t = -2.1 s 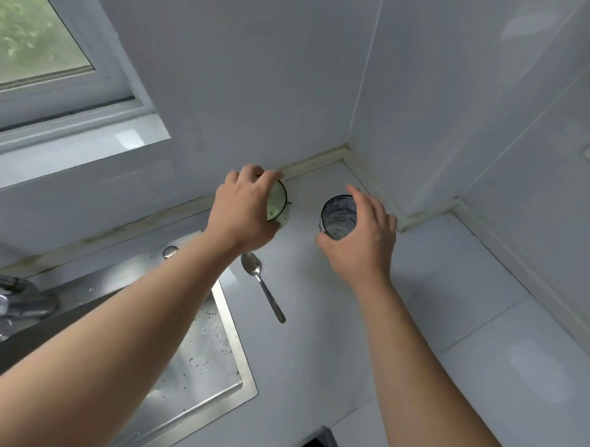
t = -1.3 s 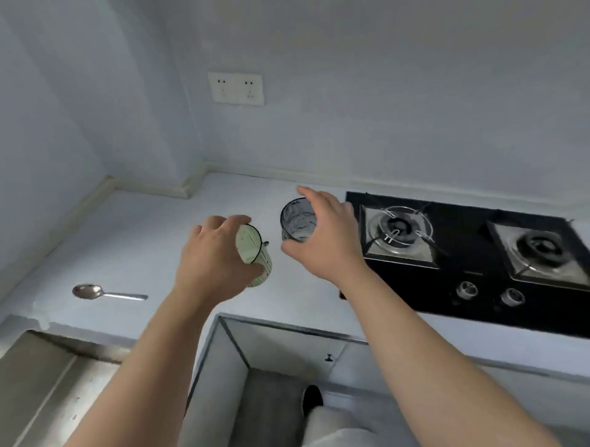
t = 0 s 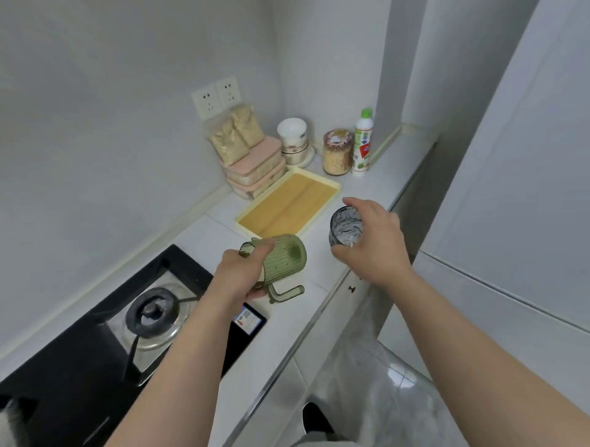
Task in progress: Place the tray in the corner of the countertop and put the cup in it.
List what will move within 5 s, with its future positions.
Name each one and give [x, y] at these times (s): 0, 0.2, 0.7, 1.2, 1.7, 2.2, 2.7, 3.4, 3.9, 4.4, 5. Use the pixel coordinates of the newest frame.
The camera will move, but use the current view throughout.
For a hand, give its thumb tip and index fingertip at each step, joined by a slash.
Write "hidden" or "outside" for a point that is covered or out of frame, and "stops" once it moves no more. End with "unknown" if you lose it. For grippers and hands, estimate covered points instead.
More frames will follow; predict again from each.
green ribbed cup with handle: [277, 259] [285, 216] [305, 180] [315, 172] [314, 175] [316, 175] [318, 167] [311, 152] hidden hidden hidden
gray textured glass cup: [347, 228] [346, 189] [336, 157] [328, 167] [326, 167] [326, 165] [331, 161] [324, 149] hidden hidden hidden
left hand: [276, 237]/[262, 259] [285, 209]/[281, 227] [309, 174]/[290, 194] [321, 167]/[292, 182] [321, 175]/[294, 183] [323, 172]/[300, 186] [310, 188]/[316, 185] [259, 177]/[264, 180] [106, 348]/[123, 343] unknown
right hand: [334, 245]/[345, 198] [335, 207]/[348, 168] [331, 173]/[337, 146] [330, 183]/[319, 164] [330, 186]/[317, 167] [334, 180]/[316, 163] [346, 175]/[330, 158] [279, 150]/[285, 173] [126, 294]/[158, 301] unknown

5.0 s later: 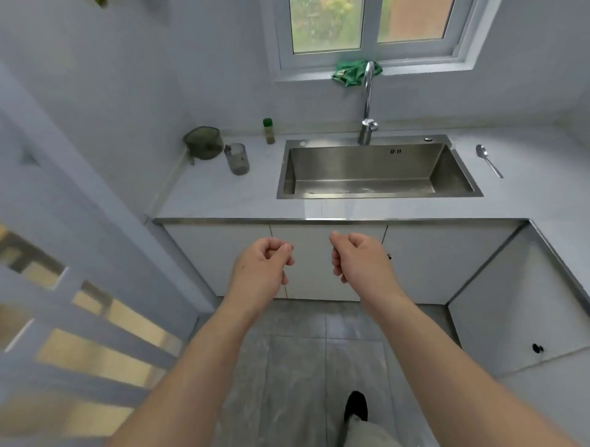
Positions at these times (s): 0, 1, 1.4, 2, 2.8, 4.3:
smoky ribbed cup with handle: [237, 159] [237, 159] [240, 160] [239, 130] [234, 91] [504, 348]
spice jar with green cap: [268, 131] [268, 131] [268, 131] [267, 128] [264, 72] outside
left hand: [285, 244]/[291, 247] [234, 144]/[230, 129] [229, 157]/[244, 139] [243, 124]/[234, 105] [238, 82]/[227, 66] [466, 378]/[582, 287]
right hand: [335, 232]/[335, 254] [261, 122]/[266, 127] [264, 127]/[266, 126] [258, 122]/[269, 115] [250, 64]/[259, 56] outside

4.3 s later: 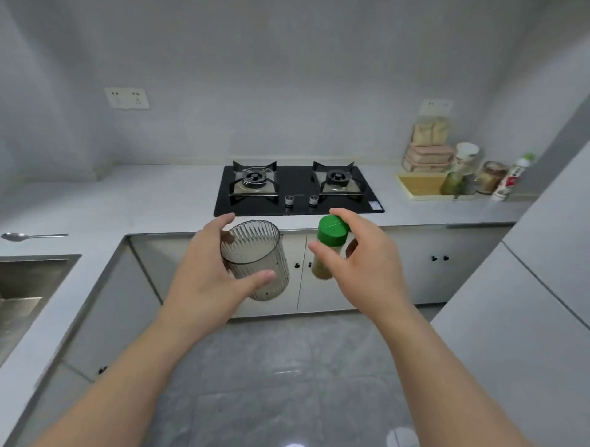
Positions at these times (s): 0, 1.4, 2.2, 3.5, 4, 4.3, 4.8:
smoky ribbed cup with handle: [255, 259] [447, 163] [441, 170] [441, 178] stops
spice jar with green cap: [328, 246] [491, 163] [476, 161] [476, 160] [470, 157] [442, 158] [421, 172]
left hand: [275, 278]/[234, 213] [457, 162]/[438, 146] [450, 172]/[431, 168] [435, 173]/[433, 176] [424, 167]/[423, 176] [408, 167]/[408, 172] [404, 169]/[403, 171]
right hand: [311, 242]/[329, 211] [484, 160]/[492, 153] [471, 160]/[477, 155] [471, 161]/[476, 155] [464, 160]/[466, 155] [435, 165]/[434, 161] [420, 178]/[419, 174]

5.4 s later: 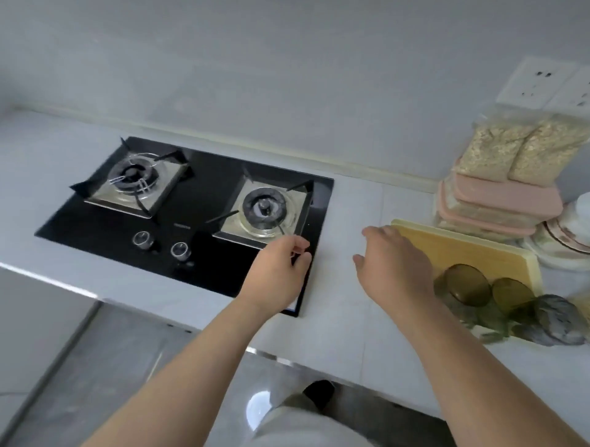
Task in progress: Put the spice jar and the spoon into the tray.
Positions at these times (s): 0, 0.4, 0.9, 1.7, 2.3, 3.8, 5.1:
left hand: [306, 253]/[307, 245] [76, 308]/[84, 297] outside outside outside outside outside
right hand: [359, 251]/[366, 237] [147, 278]/[153, 288] outside outside outside outside outside

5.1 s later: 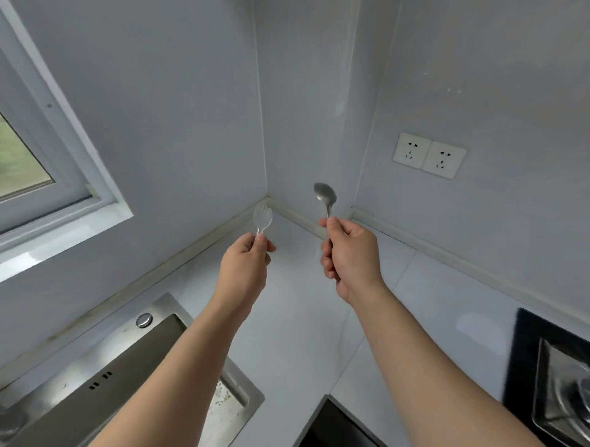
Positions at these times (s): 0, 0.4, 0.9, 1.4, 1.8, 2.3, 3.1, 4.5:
metal spoon: [328, 212] [436, 284] outside hidden hidden hidden hidden hidden
clear plastic fork: [262, 226] [335, 270] outside hidden hidden hidden hidden outside
left hand: [258, 235]/[271, 252] [328, 279]/[340, 304] outside unknown
right hand: [331, 219]/[318, 224] [434, 291]/[410, 297] outside unknown

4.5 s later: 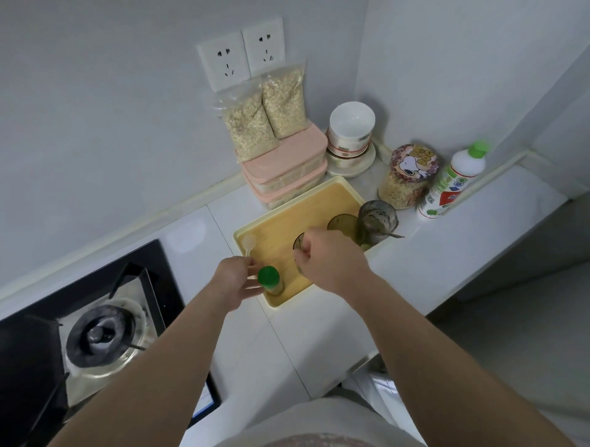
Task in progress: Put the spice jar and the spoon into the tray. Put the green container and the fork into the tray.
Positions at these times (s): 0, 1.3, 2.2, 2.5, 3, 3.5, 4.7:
left hand: [249, 263]/[258, 264] [261, 307]/[262, 317] [61, 426]/[73, 426] outside unknown
right hand: [296, 246]/[306, 250] [291, 280]/[280, 270] [60, 372]/[99, 379] outside unknown

